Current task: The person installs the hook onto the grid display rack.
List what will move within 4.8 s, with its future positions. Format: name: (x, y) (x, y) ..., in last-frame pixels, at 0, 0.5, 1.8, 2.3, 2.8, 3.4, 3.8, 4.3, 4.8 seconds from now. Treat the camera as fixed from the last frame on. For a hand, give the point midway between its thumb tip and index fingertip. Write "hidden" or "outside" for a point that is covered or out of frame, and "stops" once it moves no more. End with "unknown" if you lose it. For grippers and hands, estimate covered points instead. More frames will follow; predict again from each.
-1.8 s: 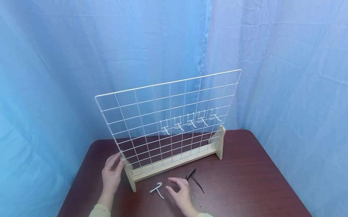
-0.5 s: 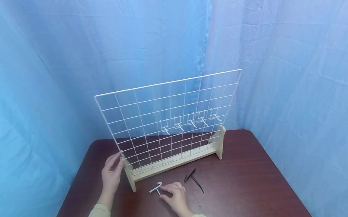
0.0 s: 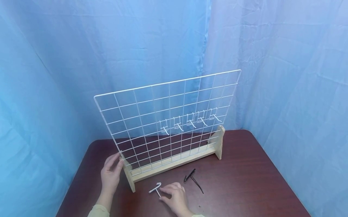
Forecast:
white wire hook: (156, 189) (156, 189) (159, 185) (163, 182) (166, 177) (175, 160) (179, 153) (183, 146) (181, 141)
right hand: (162, 192) (164, 190) (167, 183) (170, 178) (172, 173) (183, 158) (189, 152) (192, 145) (190, 140)

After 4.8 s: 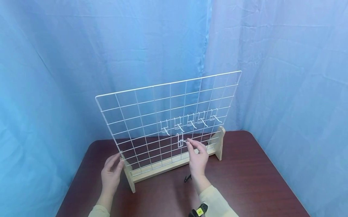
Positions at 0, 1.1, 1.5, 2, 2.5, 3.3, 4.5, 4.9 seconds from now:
right hand: (191, 140) (186, 143) (187, 147) (191, 150) (194, 155) (200, 167) (200, 179) (199, 181)

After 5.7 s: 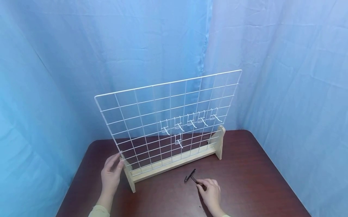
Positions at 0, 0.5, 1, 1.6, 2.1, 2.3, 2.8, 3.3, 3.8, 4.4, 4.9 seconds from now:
black wire hook: (193, 178) (193, 177) (195, 175) (199, 167) (200, 156) (201, 151) (201, 141) (202, 136) (202, 134) (201, 137) (201, 137)
right hand: (200, 181) (202, 178) (204, 173) (208, 165) (211, 157) (212, 153) (211, 144) (213, 139) (211, 138) (208, 141) (208, 144)

